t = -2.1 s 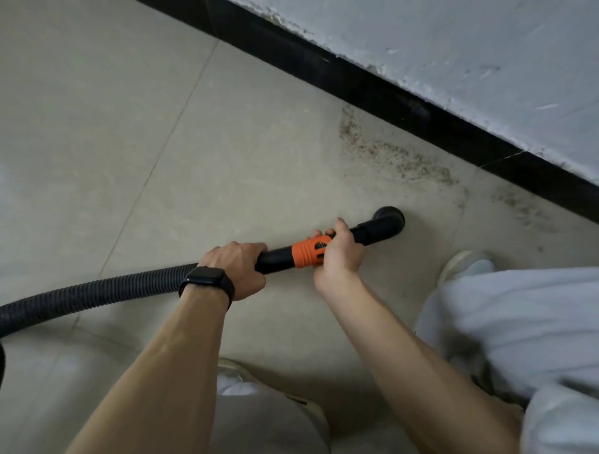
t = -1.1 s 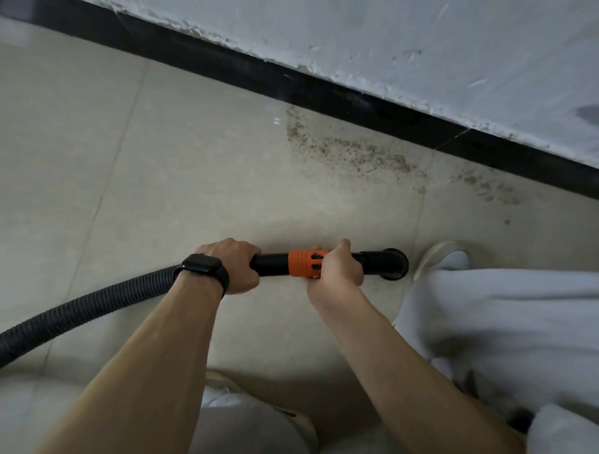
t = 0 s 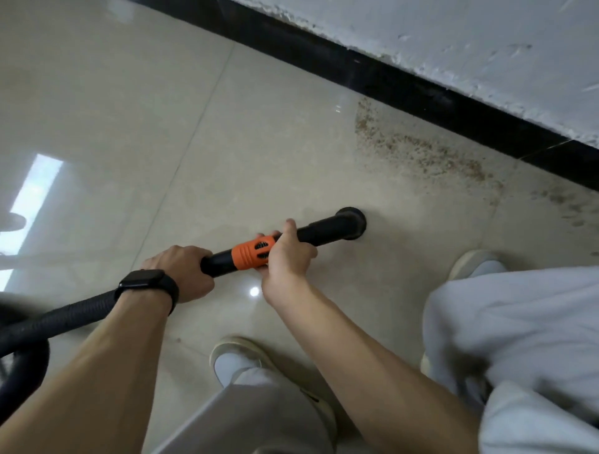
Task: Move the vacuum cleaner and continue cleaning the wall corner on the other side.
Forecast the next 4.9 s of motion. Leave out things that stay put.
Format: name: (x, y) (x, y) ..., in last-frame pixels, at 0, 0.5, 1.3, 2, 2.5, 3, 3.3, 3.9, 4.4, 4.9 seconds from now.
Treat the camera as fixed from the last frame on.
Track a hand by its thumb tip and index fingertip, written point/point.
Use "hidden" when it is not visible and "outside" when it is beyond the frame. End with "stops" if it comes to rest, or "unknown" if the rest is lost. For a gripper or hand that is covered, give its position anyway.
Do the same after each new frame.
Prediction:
black vacuum hose and wand with orange collar and brush nozzle: (249, 255) (375, 230) (284, 225) (299, 193) (296, 170) (275, 215) (319, 231) (303, 228) (304, 213) (317, 186)
left hand: (201, 276)/(208, 275) (321, 243)/(325, 241) (240, 255)/(243, 252) (255, 227)/(259, 224) (251, 211)/(258, 191) (230, 248)/(246, 214) (256, 259)/(284, 226) (245, 264)/(270, 227) (249, 252)/(270, 216) (267, 220)/(283, 183)
right hand: (288, 225)/(291, 237) (409, 204)/(404, 212) (305, 186)/(310, 192) (314, 151)/(314, 156) (306, 128)/(307, 134) (298, 181)/(303, 186) (345, 201)/(346, 208) (323, 195)/(329, 199) (316, 177)/(323, 180) (326, 150)/(332, 153)

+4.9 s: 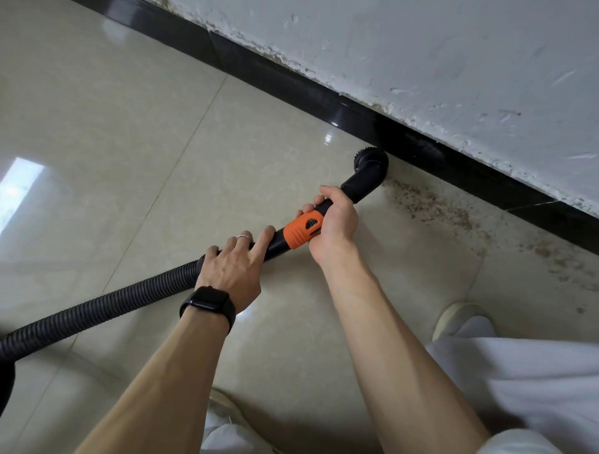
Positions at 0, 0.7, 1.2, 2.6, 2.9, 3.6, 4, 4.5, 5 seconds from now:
black vacuum hose and wand with orange collar and brush nozzle: (302, 229) (262, 219) (303, 269) (307, 217) (264, 203) (314, 269) (321, 261) (314, 250) (313, 241)
left hand: (247, 262)/(266, 225) (221, 263)/(233, 225) (244, 297)/(267, 265) (255, 252)/(270, 217) (225, 246)/(232, 212) (251, 293)/(277, 262) (257, 287)/(283, 257) (254, 279)/(277, 248) (255, 270)/(275, 240)
right hand: (313, 193)/(319, 196) (276, 187)/(285, 186) (327, 237)/(332, 241) (320, 180)/(326, 184) (272, 163)/(280, 168) (346, 235)/(346, 243) (351, 225)/(351, 232) (343, 212)/(340, 219) (339, 201)/(339, 207)

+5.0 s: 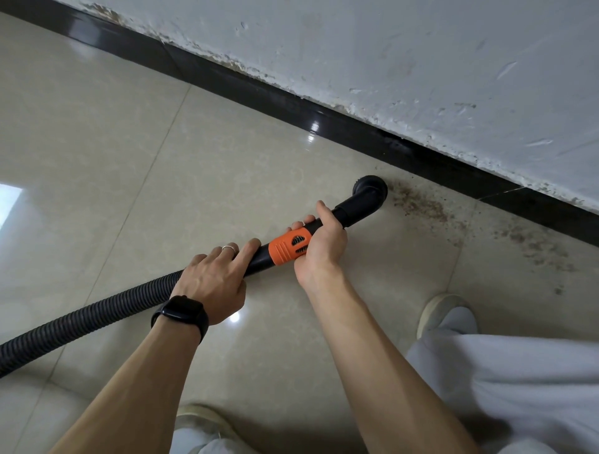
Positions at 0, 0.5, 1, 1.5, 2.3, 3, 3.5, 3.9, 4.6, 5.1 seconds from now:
black vacuum hose and wand with orange collar and brush nozzle: (288, 246) (304, 235) (270, 219) (230, 214) (316, 272) (313, 257) (321, 245) (315, 233) (287, 253) (330, 268)
left hand: (232, 281)/(250, 249) (246, 270)/(263, 238) (219, 262)/(232, 225) (190, 268)/(202, 232) (254, 297)/(272, 274) (249, 285)/(267, 261) (255, 275)/(274, 250) (253, 266)/(270, 239) (230, 283)/(245, 260) (268, 289)/(286, 267)
right hand: (311, 204)/(313, 210) (324, 191)/(324, 199) (282, 175)/(287, 184) (237, 166)/(245, 174) (342, 234)/(340, 243) (336, 215)/(334, 222) (344, 203)/(341, 211) (335, 190)/(332, 198) (310, 213)/(310, 218) (357, 232)/(356, 239)

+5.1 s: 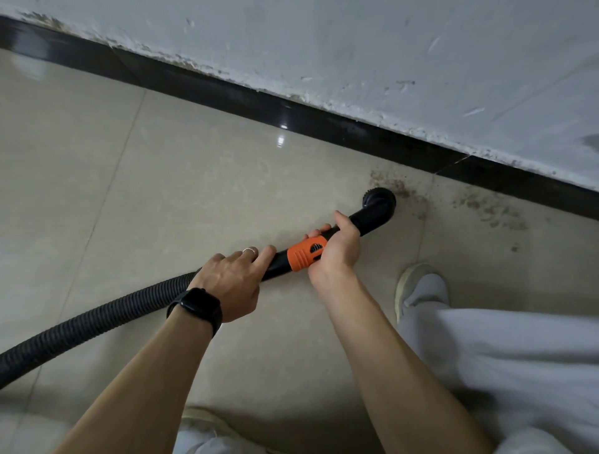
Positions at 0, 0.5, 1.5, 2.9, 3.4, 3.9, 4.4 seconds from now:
black vacuum hose and wand with orange collar and brush nozzle: (305, 253) (303, 240) (254, 216) (364, 257) (311, 249) (316, 234) (319, 222)
left hand: (247, 281)/(262, 256) (242, 273)/(258, 248) (206, 256)/(217, 228) (305, 263)/(329, 241) (246, 274)/(270, 245) (255, 264)/(274, 235) (260, 254)/(277, 225)
right hand: (327, 214)/(326, 222) (323, 200)/(322, 208) (266, 172)/(268, 180) (395, 227)/(389, 238) (338, 214)/(335, 222) (337, 195)/(336, 203) (338, 181)/(337, 189)

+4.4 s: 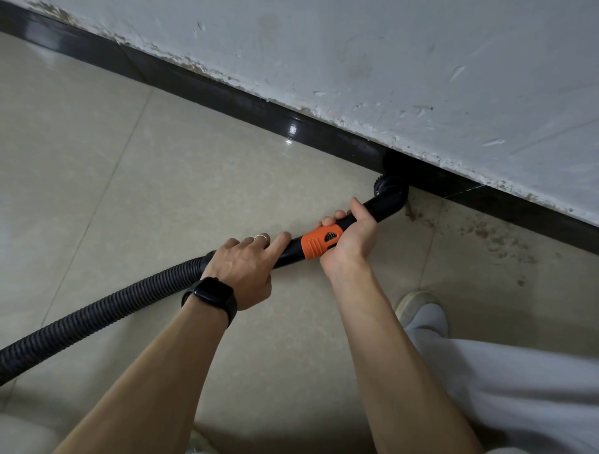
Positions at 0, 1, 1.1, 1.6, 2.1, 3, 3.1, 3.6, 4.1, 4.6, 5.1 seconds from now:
black vacuum hose and wand with orange collar and brush nozzle: (320, 242) (198, 222) (198, 219) (119, 186) hidden hidden hidden hidden outside outside (508, 401)
left hand: (257, 270)/(277, 241) (172, 274)/(173, 244) (171, 273)/(169, 247) (110, 336)/(69, 321) unknown
right hand: (343, 200)/(342, 209) (198, 177)/(213, 187) (176, 197)/(193, 207) (68, 229)/(74, 233) unknown

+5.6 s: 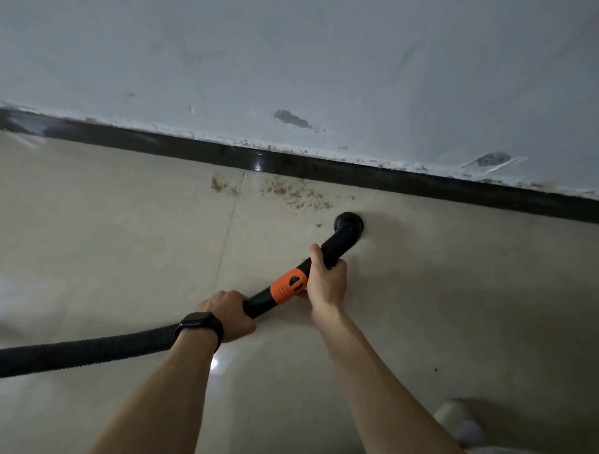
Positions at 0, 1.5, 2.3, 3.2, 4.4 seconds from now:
black vacuum hose and wand with orange collar and brush nozzle: (287, 286) (322, 279) (385, 350) (518, 314) outside
left hand: (249, 322)/(247, 319) (274, 316)/(273, 310) (328, 338)/(333, 337) (456, 339)/(453, 328) outside
right hand: (318, 247)/(322, 261) (347, 250)/(347, 261) (424, 347)/(414, 350) (551, 293)/(540, 304) outside

